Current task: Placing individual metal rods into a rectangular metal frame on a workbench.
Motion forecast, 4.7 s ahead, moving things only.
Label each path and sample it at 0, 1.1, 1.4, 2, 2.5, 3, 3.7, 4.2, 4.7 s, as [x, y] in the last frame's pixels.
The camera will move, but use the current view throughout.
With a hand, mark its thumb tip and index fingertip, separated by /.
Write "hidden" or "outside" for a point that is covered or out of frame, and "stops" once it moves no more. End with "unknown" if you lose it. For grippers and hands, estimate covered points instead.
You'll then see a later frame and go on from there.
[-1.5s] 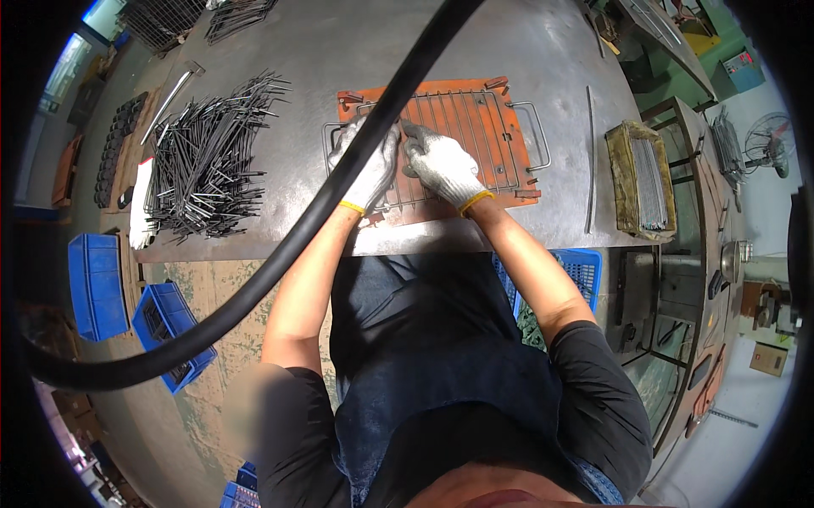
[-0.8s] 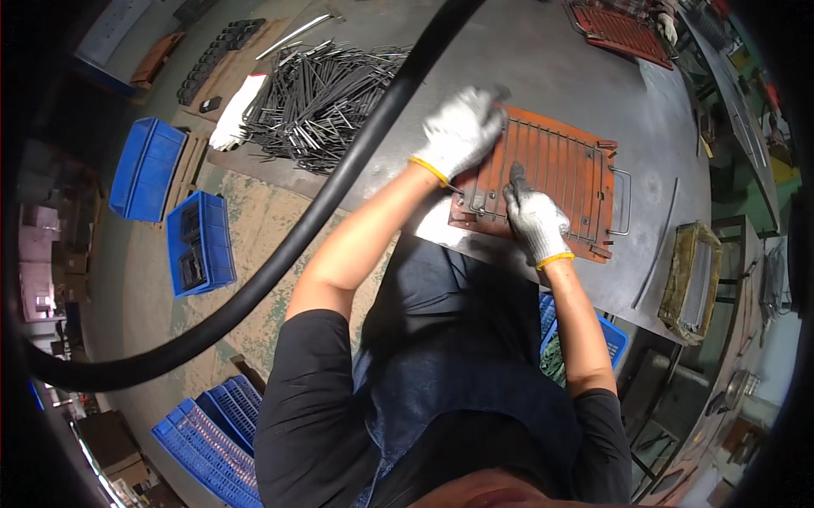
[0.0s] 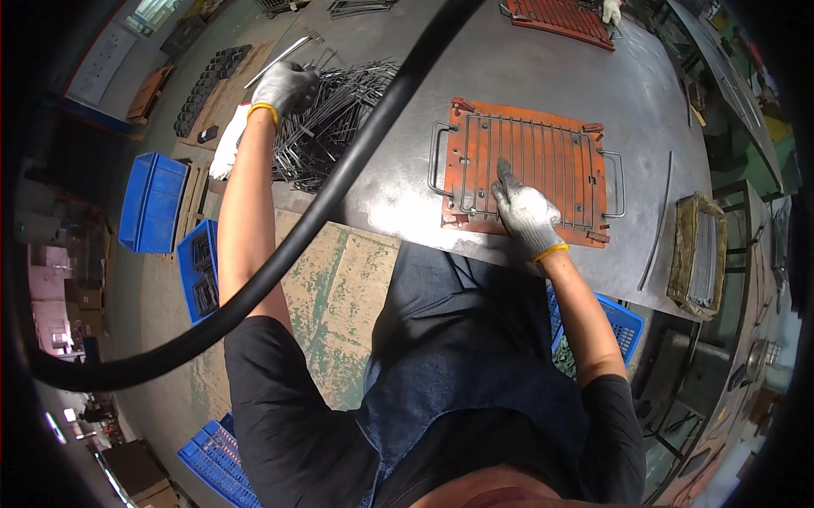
bent metal rod: [313, 70] [608, 153] [579, 175] [576, 183] hidden hidden hidden hidden hidden
bent metal rod: hidden [524, 119] [518, 133] [506, 161] [495, 184] [472, 167] hidden hidden hidden
left hand: [314, 73]/[305, 80] [531, 129]/[533, 112] [566, 155]/[578, 139] [571, 161]/[576, 151] [486, 121]/[498, 141] [496, 152]/[491, 135] [481, 172]/[482, 148] [486, 171]/[485, 146] [451, 145]/[442, 115]
right hand: [497, 188]/[504, 163] [611, 184]/[611, 184] [590, 199]/[589, 197] [576, 188]/[583, 195] [528, 204]/[510, 206] [480, 208]/[478, 196] [501, 167]/[499, 149] [470, 108]/[489, 114] [631, 219]/[627, 213]

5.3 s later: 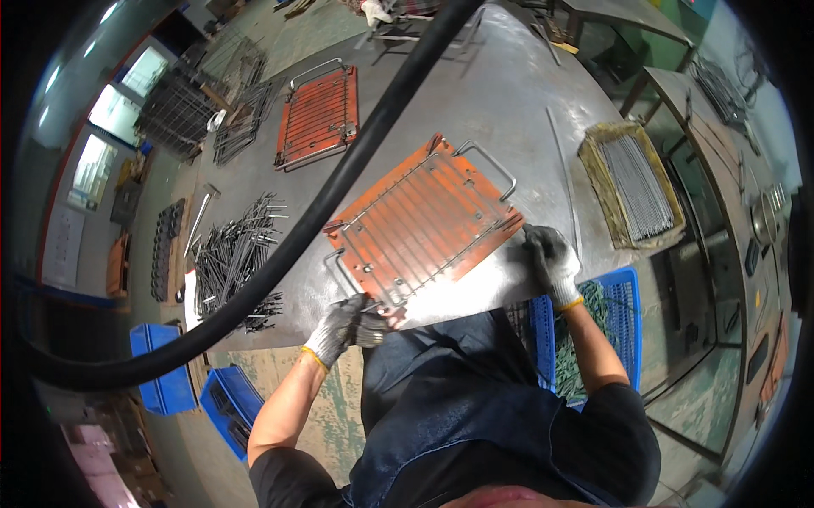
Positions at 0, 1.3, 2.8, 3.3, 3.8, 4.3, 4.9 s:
orange jig with metal frame: [424, 226] [469, 38] [469, 38] [469, 38] hidden hidden hidden
orange jig with metal frame: [317, 117] [374, 166] [414, 236] [416, 227] [418, 219] stops
bundle of straight metal rods: hidden hidden [631, 171] [652, 156] [453, 242] [429, 239] [423, 249]
left hand: [360, 289]/[373, 297] [426, 212]/[414, 219] [331, 268]/[323, 247] [326, 255]/[326, 239] [426, 249]/[420, 219] [429, 235]/[437, 213] [427, 267]/[433, 239]
right hand: [535, 239]/[531, 228] [535, 239]/[540, 227] [630, 168]/[631, 176] [652, 145]/[644, 146] [450, 248]/[455, 239] [433, 275]/[435, 264] [434, 277]/[435, 261]

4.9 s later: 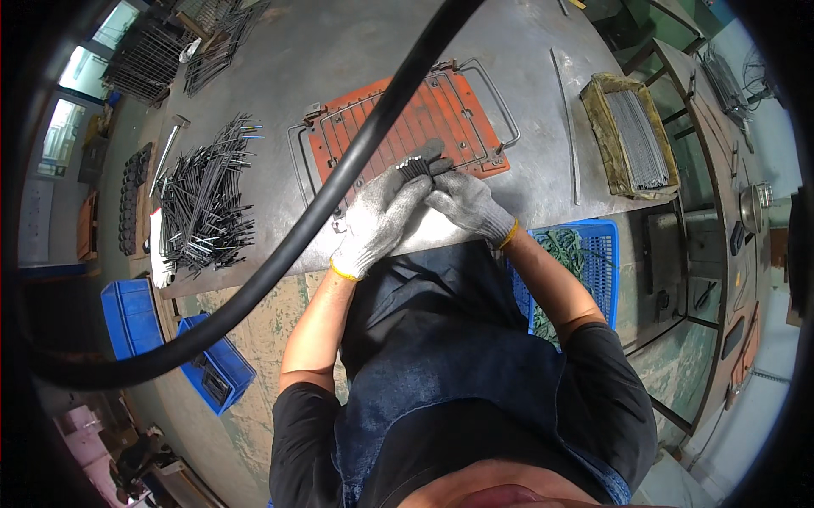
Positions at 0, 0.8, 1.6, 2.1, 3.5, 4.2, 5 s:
bundle of straight metal rods: [415, 168] [430, 204] [436, 145] [437, 137] [400, 143] stops
left hand: [423, 183]/[429, 155] [446, 216]/[454, 196] [437, 106]/[450, 113] [441, 114]/[442, 101] [398, 156]/[403, 122] [429, 152]/[425, 112] [272, 165]/[261, 150]
right hand: [423, 200]/[422, 185] [433, 220]/[429, 201] [441, 147]/[429, 144] [436, 159]/[429, 159] [498, 116]/[502, 108] [505, 113]/[509, 106] [509, 112]/[510, 103]

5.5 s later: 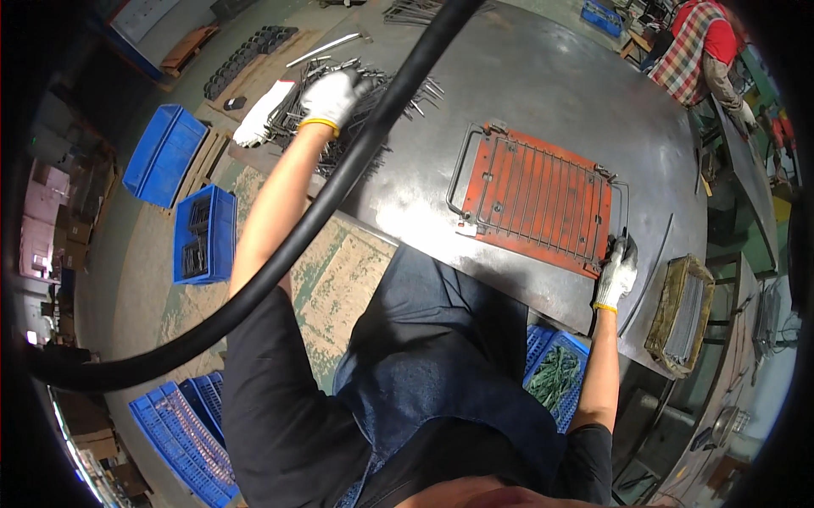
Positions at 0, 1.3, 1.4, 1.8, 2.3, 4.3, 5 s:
bent metal rod: hidden hidden hidden hidden [511, 65] [598, 222] [598, 223]
left hand: [362, 81]/[347, 84] [392, 84]/[375, 79] [404, 97]/[393, 86] [403, 91]/[392, 91] [500, 85]/[494, 78] [595, 231]/[598, 211] [577, 205]/[581, 182]
right hand: [621, 239]/[623, 236] [618, 240]/[622, 236] [613, 246]/[621, 239] [589, 246]/[603, 235] [626, 235]/[625, 231] [580, 258]/[574, 254] [604, 271]/[618, 264]

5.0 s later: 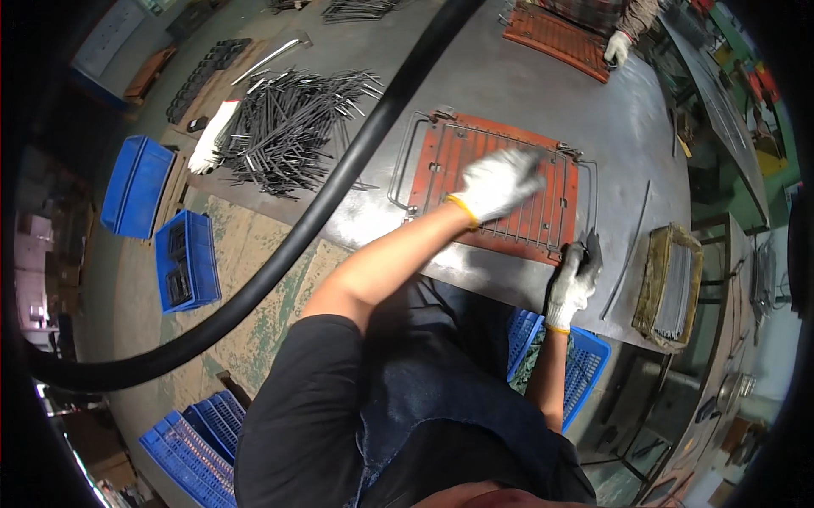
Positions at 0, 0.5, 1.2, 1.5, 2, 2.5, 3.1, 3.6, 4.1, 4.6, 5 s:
orange jig with metal frame: [496, 185] [496, 185] [496, 185] [496, 185] [496, 185] [496, 185] [512, 192] [588, 143] [629, 79] stops
bundle of straight metal rods: [496, 185] [496, 185] [496, 185] [496, 185] [496, 185] [496, 185] [511, 192] [590, 143] [612, 134] stops
left hand: [537, 183]/[539, 157] [351, 133]/[333, 150] [386, 109]/[407, 123] [461, 165]/[461, 175] [455, 173]/[458, 156] [449, 170]/[456, 156] [424, 200]/[419, 216] [558, 173]/[564, 186] [391, 161]/[384, 142] [407, 169]/[402, 149] [436, 112]/[422, 101]
right hand: [576, 249]/[592, 239] [580, 246]/[589, 235] [516, 259]/[528, 231] [461, 218]/[456, 210] [423, 222]/[430, 216] [429, 219]/[429, 201] [548, 280]/[549, 267] [541, 276]/[546, 264] [603, 239]/[616, 227] [627, 251]/[638, 244] [577, 243]/[580, 231]

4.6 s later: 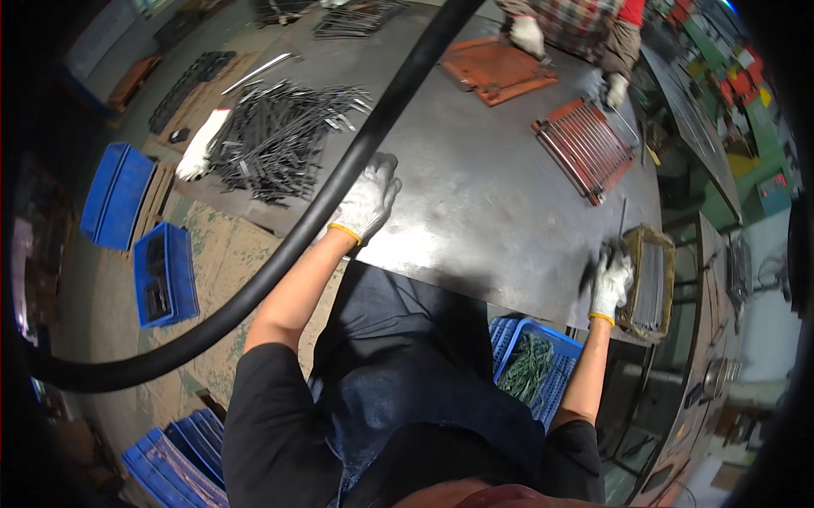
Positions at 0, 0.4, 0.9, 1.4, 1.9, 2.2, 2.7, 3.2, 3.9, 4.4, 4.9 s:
orange jig with metal frame: [499, 69] [499, 69] [479, 124] [465, 204] [460, 205] [461, 206] [468, 198] stops
bundle of straight metal rods: hidden hidden hidden hidden [646, 277] [661, 282] [595, 238] [499, 233] [488, 223] [493, 214] [505, 214]
left hand: [398, 179]/[394, 160] [427, 127]/[413, 116] [441, 151]/[451, 149] [369, 181]/[385, 191] [374, 173]/[383, 188] [378, 166]/[383, 183] [466, 179]/[459, 160] [523, 250]/[532, 237] [500, 244]/[505, 241] [511, 187]/[516, 196] [515, 193]/[520, 172]
right hand: [603, 255]/[613, 249] [556, 249]/[558, 237] [547, 250]/[556, 238] [636, 281]/[643, 284] [643, 279]/[643, 280] [659, 275]/[652, 275] [587, 256]/[580, 244] [488, 264]/[492, 253] [483, 265]/[484, 248] [502, 220]/[489, 212] [509, 232]/[512, 229]

